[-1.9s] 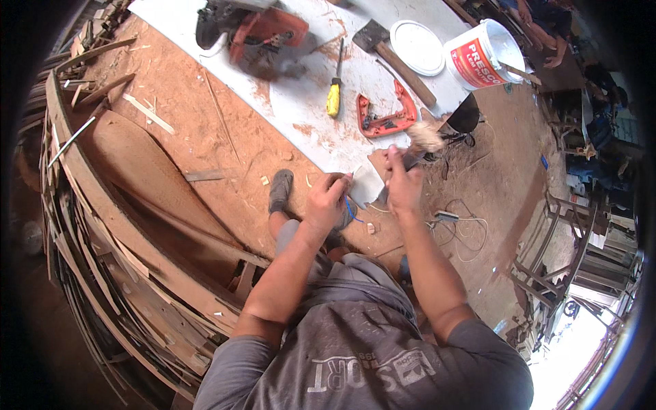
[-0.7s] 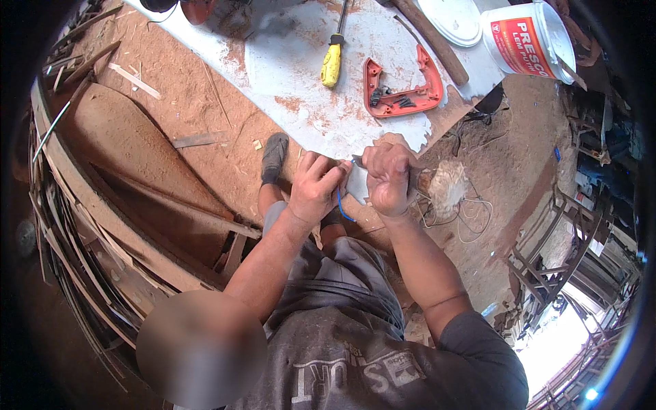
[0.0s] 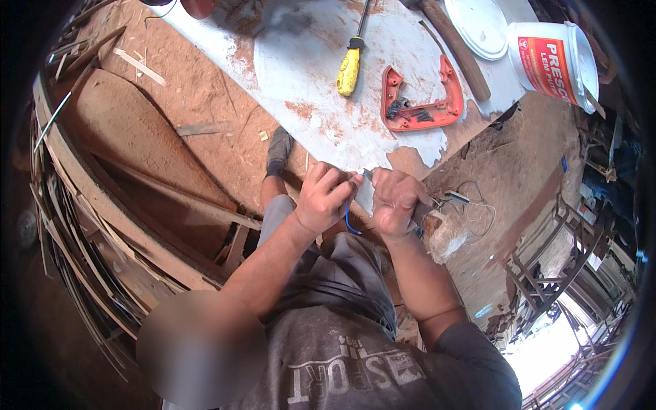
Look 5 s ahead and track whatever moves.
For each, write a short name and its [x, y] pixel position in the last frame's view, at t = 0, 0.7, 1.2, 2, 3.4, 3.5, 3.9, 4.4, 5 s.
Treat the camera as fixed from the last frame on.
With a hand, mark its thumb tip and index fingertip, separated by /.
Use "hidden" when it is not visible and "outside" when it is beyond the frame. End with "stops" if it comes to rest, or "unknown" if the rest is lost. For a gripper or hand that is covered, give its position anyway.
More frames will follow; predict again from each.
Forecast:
chisel with black shank and frayed wooden handle: [412, 208] [396, 207] [406, 206] [399, 157] hidden hidden [417, 260] [417, 260] [374, 151]
short blue and brown electrical wire: [347, 205] [349, 199] [349, 198] [343, 198] [395, 204] [394, 201] [415, 225] [422, 317] [354, 144]
left hand: [351, 189]/[360, 179] [356, 190]/[353, 190] [356, 184]/[355, 181] [353, 180]/[353, 177] [333, 194]/[324, 196] [335, 196]/[326, 197] [350, 206]/[351, 215] [404, 279]/[395, 279] [310, 168]/[312, 173]
right hand: [409, 198]/[394, 199] [381, 197]/[375, 190] [396, 208]/[386, 197] [384, 161]/[391, 152] [428, 181]/[396, 158] [430, 179]/[401, 159] [547, 284]/[544, 262] [452, 370]/[457, 329] [380, 156]/[387, 136]

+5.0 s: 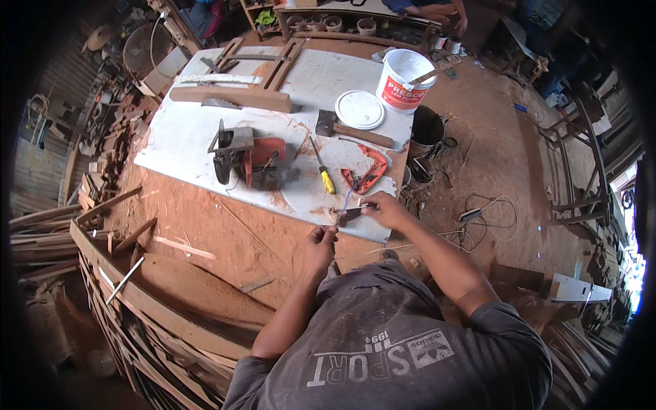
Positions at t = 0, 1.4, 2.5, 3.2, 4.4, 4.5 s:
chisel with black shank and frayed wooden handle: [362, 211] [375, 202] [379, 223] [377, 237] stops
short blue and brown electrical wire: [343, 207] [363, 225] [366, 228] [366, 227] [363, 225] [361, 222]
left hand: [333, 228]/[336, 232] [358, 231]/[360, 242] stops
right hand: [365, 210]/[363, 200] [366, 195]/[370, 208] [369, 224]/[373, 226] [358, 246]/[366, 239] stops

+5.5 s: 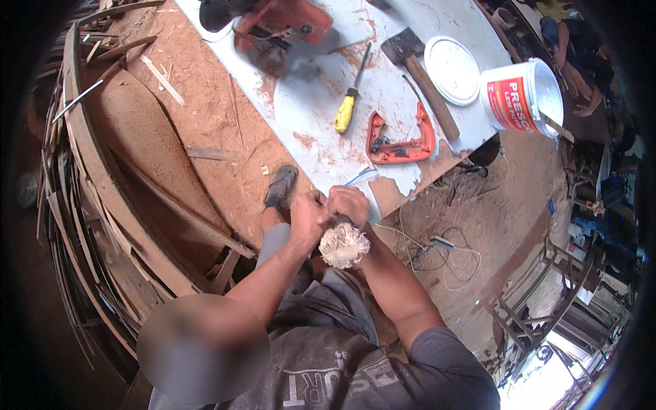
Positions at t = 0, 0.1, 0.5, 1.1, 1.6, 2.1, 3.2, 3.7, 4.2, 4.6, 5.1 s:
chisel with black shank and frayed wooden handle: [342, 222] [345, 226] [338, 232] [384, 206] [368, 210] [344, 229] [396, 204] [382, 192] [408, 251] [460, 298] [458, 314]
short blue and brown electrical wire: [350, 182] [349, 183] [346, 187] [348, 187] [348, 189] [352, 188] [322, 200] [311, 163] [369, 225] [401, 272] [400, 295]
left hand: [333, 199]/[321, 208] [335, 200]/[322, 212] [332, 194]/[319, 205] [340, 193]/[326, 208] [340, 193]/[328, 206] [337, 196]/[324, 204] [318, 200]/[324, 197] [319, 127]/[326, 130] [391, 209]/[396, 205] [404, 273]/[399, 264] [394, 276]/[389, 279]
right hand: [314, 226]/[336, 217] [314, 227]/[338, 218] [315, 223]/[334, 218] [385, 205]/[373, 204] [356, 220]/[356, 207] [330, 204]/[338, 211] [383, 201]/[398, 203] [377, 201]/[389, 179] [376, 262]/[385, 237] [425, 294]/[412, 277] [443, 315]/[432, 303]

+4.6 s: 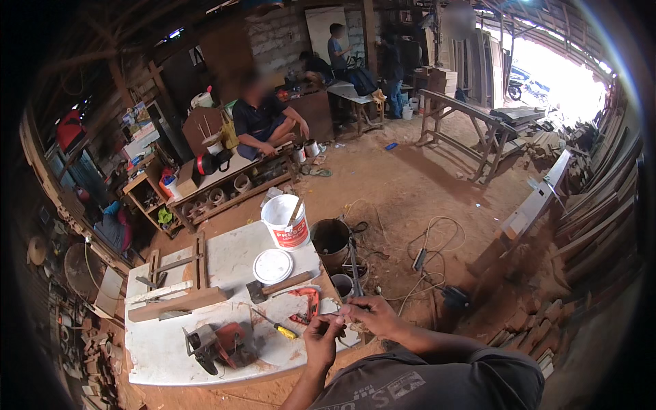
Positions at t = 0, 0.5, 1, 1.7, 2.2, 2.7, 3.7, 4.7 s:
chisel with black shank and frayed wooden handle: [358, 290] [358, 293] [359, 293] [362, 293] [357, 312] [349, 319] [342, 285] [340, 339]
short blue and brown electrical wire: [338, 321] [345, 322] [350, 319] [349, 325] [347, 324] [341, 322] [327, 310] [296, 323]
left hand: [340, 319]/[338, 321] [338, 324]/[343, 326] [343, 322]/[343, 318] [348, 326]/[350, 326] [346, 324]/[347, 322] [340, 323]/[344, 324] [325, 314]/[326, 313] [295, 323]/[293, 316]
right hand: [346, 310]/[345, 315] [352, 303]/[351, 307] [356, 303]/[357, 309] [351, 316]/[345, 315] [350, 308]/[346, 313] [351, 307]/[347, 312] [332, 308]/[325, 301] [343, 330]/[334, 349]

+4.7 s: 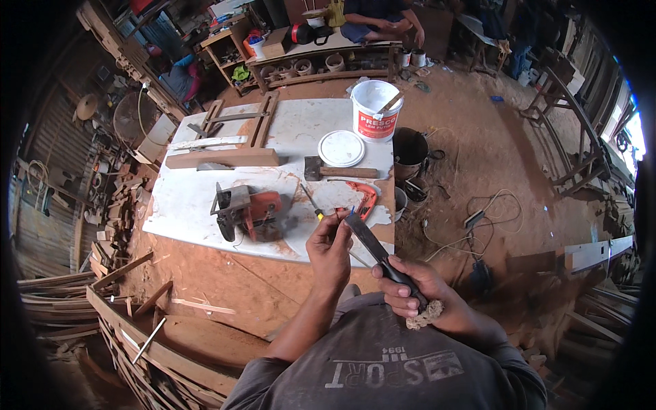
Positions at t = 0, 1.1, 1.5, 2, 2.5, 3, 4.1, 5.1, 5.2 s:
chisel with black shank and frayed wooden handle: [387, 264] [390, 269] [399, 264] [407, 245] [393, 271] [399, 268] stops
short blue and brown electrical wire: [346, 221] [351, 225] [353, 226] [361, 235] [352, 232] [354, 226] stops
left hand: [346, 220]/[348, 211] [350, 225]/[351, 220] [349, 230]/[352, 227] [355, 234]/[358, 233] [352, 233]/[353, 228] [353, 231]/[356, 226] [350, 229]/[349, 223] [352, 232]/[349, 228] [352, 232]/[349, 229]
right hand: [396, 256]/[376, 273] [397, 258]/[383, 277] [407, 254]/[393, 272] [404, 248]/[393, 265] [396, 265]/[388, 281] [402, 261]/[392, 280] [397, 258]/[392, 276] stops

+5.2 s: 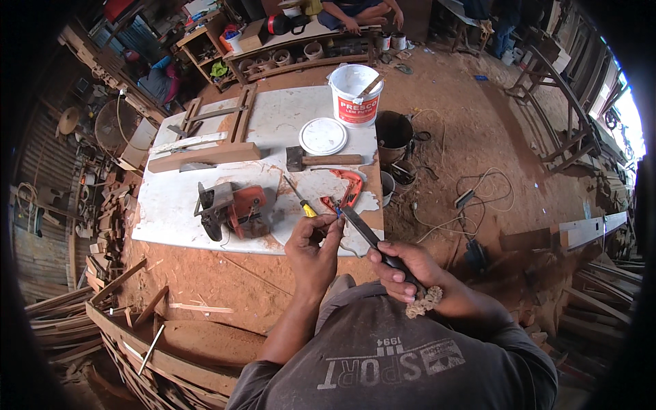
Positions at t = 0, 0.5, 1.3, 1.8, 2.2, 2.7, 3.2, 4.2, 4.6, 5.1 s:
chisel with black shank and frayed wooden handle: [385, 255] [392, 212] [402, 211] [427, 193] [401, 213] [398, 210] [392, 215] [395, 200] [357, 235] [346, 236]
short blue and brown electrical wire: [339, 216] [361, 231] [372, 237] [354, 236] [366, 235] [373, 248] [363, 239] [335, 269] [301, 270] [309, 263]
left hand: [337, 222]/[334, 219] [362, 231]/[358, 229] [369, 235]/[372, 235] [350, 238]/[354, 239] [360, 236]/[362, 234] [365, 242]/[368, 244] [353, 234]/[361, 237] [330, 263]/[336, 268] [300, 273]/[299, 271] [309, 264]/[310, 262]
right hand: [387, 242]/[379, 260] [362, 226]/[364, 221] [374, 226]/[379, 227] [406, 189]/[410, 199] [374, 223]/[383, 225] [372, 218]/[377, 219] [374, 205]/[377, 216] [377, 202]/[379, 213] [358, 239]/[353, 231] [340, 241]/[338, 231]

